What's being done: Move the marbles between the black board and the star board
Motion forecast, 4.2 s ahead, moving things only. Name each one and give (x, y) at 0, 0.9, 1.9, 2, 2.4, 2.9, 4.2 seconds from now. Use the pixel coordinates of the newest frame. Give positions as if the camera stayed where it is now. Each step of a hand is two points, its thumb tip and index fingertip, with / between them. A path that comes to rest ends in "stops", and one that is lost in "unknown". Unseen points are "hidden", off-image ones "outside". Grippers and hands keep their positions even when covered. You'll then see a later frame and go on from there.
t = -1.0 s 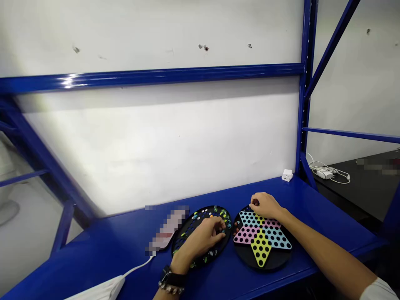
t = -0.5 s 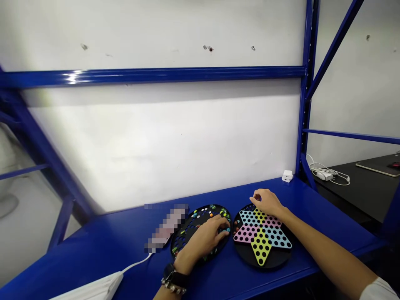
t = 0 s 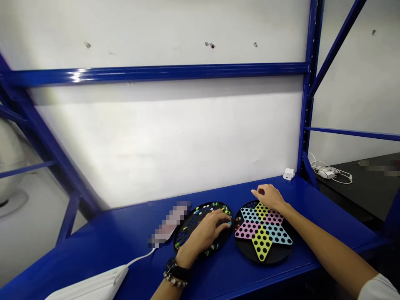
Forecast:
left hand: (229, 223)/(232, 223) (260, 204)/(265, 200) (220, 204)/(222, 203) (219, 205)/(221, 204) (235, 198)/(235, 197) (242, 207)/(244, 206) (208, 195)/(210, 195)
right hand: (252, 189)/(260, 198) (262, 177)/(262, 190) (259, 183)/(261, 197) (259, 182)/(260, 197) (248, 189)/(251, 199) (240, 206)/(247, 215) (270, 206)/(270, 204)

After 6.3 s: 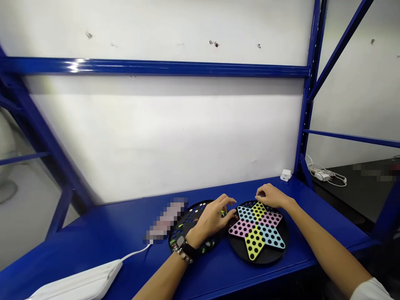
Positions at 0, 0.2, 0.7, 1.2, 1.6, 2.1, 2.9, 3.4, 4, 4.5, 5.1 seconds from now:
left hand: (233, 210)/(236, 205) (230, 207)/(232, 204) (212, 199)/(213, 196) (220, 215)/(226, 207) (221, 210)/(223, 207) (221, 214)/(227, 212) (219, 213)/(220, 209) (219, 247)/(221, 237) (212, 244)/(220, 234) (233, 234)/(228, 230) (199, 244)/(200, 242)
right hand: (256, 198)/(258, 202) (262, 203)/(264, 206) (261, 206)/(264, 204) (256, 205)/(265, 203) stops

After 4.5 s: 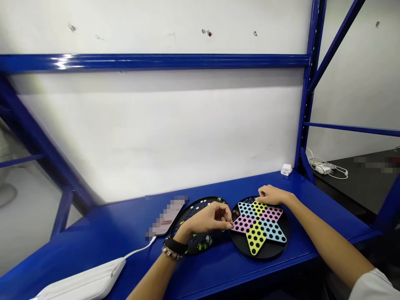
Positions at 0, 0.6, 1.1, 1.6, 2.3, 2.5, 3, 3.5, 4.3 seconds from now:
left hand: (234, 230)/(230, 225) (200, 240)/(201, 238) (198, 255)/(202, 246) (213, 241)/(212, 241) (210, 227)/(218, 224) (205, 245)/(213, 236) (213, 234)/(213, 239) (219, 234)/(220, 236) unknown

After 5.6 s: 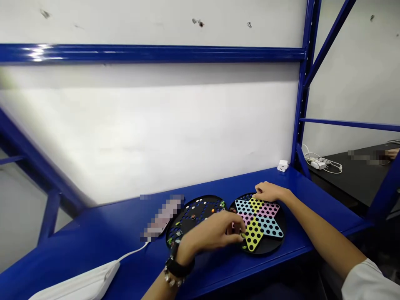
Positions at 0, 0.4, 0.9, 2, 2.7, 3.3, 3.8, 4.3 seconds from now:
left hand: (242, 237)/(243, 235) (239, 241)/(243, 236) (177, 225)/(180, 222) (199, 216)/(204, 211) (161, 207)/(170, 203) (153, 215)/(163, 207) unknown

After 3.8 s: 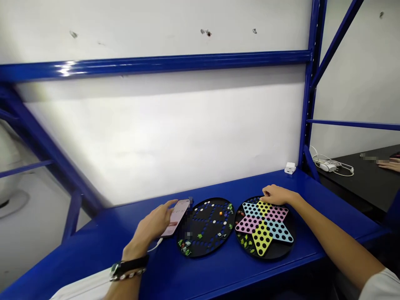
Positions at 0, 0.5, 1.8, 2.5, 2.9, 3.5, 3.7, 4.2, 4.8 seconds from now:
right hand: (261, 200)/(271, 198) (262, 200)/(271, 198) (262, 200)/(271, 198) (262, 200)/(271, 197) (261, 200)/(270, 198) (260, 200)/(271, 197) (260, 199)/(270, 198) (254, 197)/(255, 194) (255, 196)/(254, 190)

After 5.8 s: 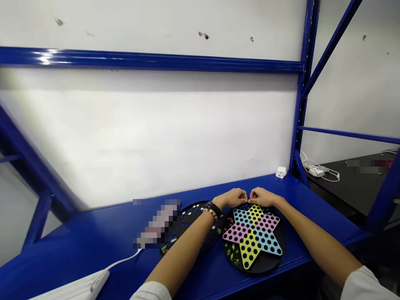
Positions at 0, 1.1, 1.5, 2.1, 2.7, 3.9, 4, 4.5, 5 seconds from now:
star-shaped Chinese checkers board: (252, 234) (255, 223) (254, 221) (253, 214) stops
left hand: (245, 201)/(245, 203) (249, 229)/(250, 225) (243, 243)/(245, 231) (233, 223)/(234, 214) (184, 226)/(184, 219) (253, 231)/(255, 227) (257, 235)/(258, 232) (246, 242)/(251, 232) (166, 257)/(173, 254)
right hand: (247, 203)/(252, 202) (254, 196)/(259, 197) (250, 198)/(254, 197) (243, 220)/(245, 216) (244, 210)/(244, 200) (242, 199)/(246, 202) stops

